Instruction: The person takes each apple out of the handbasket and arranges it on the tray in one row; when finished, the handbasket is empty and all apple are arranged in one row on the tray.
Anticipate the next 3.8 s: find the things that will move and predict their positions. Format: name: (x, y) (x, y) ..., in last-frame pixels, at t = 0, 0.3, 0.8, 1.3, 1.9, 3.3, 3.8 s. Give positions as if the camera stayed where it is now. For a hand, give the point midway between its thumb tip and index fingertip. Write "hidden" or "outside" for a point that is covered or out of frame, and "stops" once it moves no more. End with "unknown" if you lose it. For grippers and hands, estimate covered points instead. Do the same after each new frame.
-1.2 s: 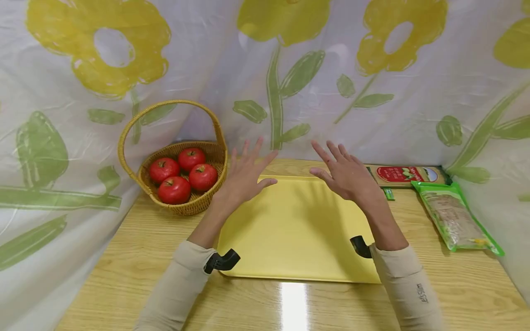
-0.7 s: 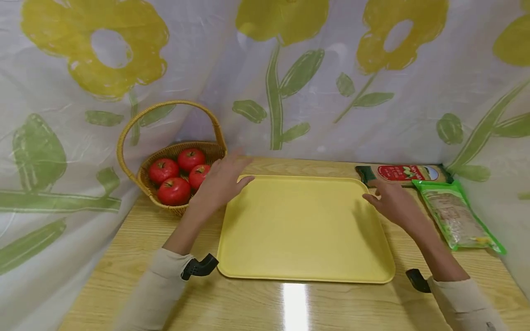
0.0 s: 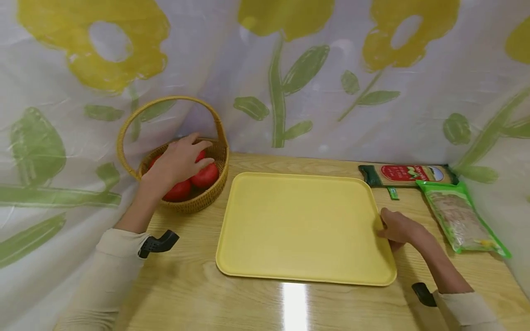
red apple: (205, 175) (205, 175) (205, 175) (205, 175) (205, 176) (199, 162) (208, 163)
left hand: (208, 154) (203, 162) (200, 171) (203, 175) (206, 177) (199, 165) (207, 166)

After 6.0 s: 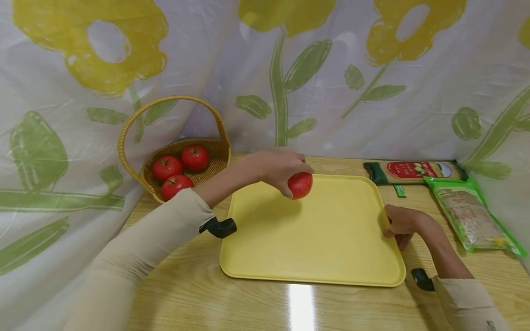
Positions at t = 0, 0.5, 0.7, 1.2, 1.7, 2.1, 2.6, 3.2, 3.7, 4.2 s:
red apple: (299, 184) (335, 199) (348, 203) (365, 207) (372, 207) (372, 207) (369, 206) stops
left hand: (296, 187) (332, 201) (344, 206) (361, 208) (367, 205) (367, 207) (372, 202) (370, 198) (351, 185) (327, 165)

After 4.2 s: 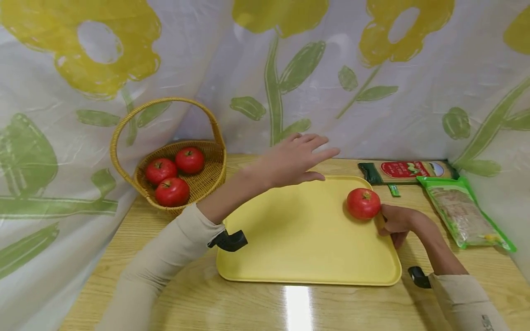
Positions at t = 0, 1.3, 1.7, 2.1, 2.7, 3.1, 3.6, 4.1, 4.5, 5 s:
red apple: (172, 192) (172, 192) (172, 192) (172, 192) (172, 192) (171, 192) (173, 193) (176, 181) (183, 172) (188, 170)
left hand: (323, 166) (234, 141) (217, 142) (203, 160) (186, 182) (180, 188) (177, 193) (178, 182) (184, 174) (188, 171)

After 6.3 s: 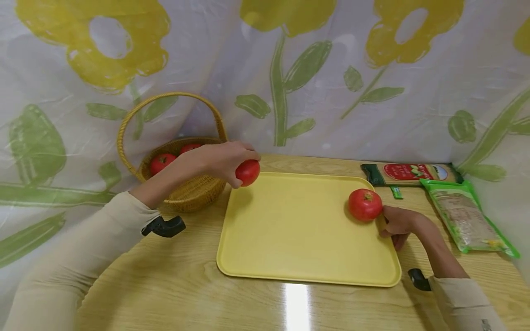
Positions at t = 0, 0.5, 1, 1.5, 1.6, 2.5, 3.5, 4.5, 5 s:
red apple: (246, 171) (270, 177) (293, 188) (315, 200) (318, 202) (330, 204) stops
left hand: (244, 174) (268, 180) (290, 191) (312, 203) (315, 206) (328, 203) (331, 205) (325, 190) (302, 173)

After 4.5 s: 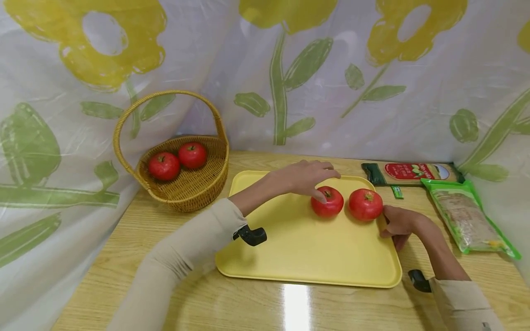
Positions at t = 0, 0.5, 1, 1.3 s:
left hand: (325, 190) (302, 173) (281, 160) (264, 157)

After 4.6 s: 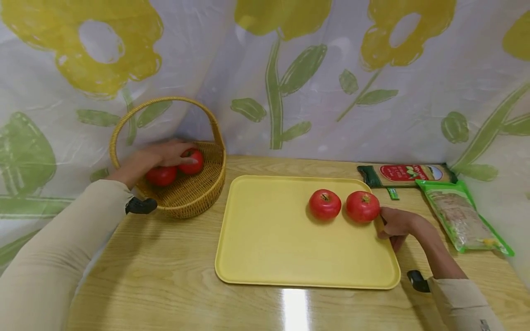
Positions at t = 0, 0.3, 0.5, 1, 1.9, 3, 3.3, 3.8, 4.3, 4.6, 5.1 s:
red apple: (191, 162) (192, 161) (192, 162) (192, 162) (195, 157) (222, 164) (242, 174) (270, 187) (288, 198) (291, 204) (289, 204)
left hand: (194, 156) (194, 158) (194, 159) (193, 160) (196, 155) (221, 163) (240, 173) (267, 185) (285, 196) (289, 203) (288, 203)

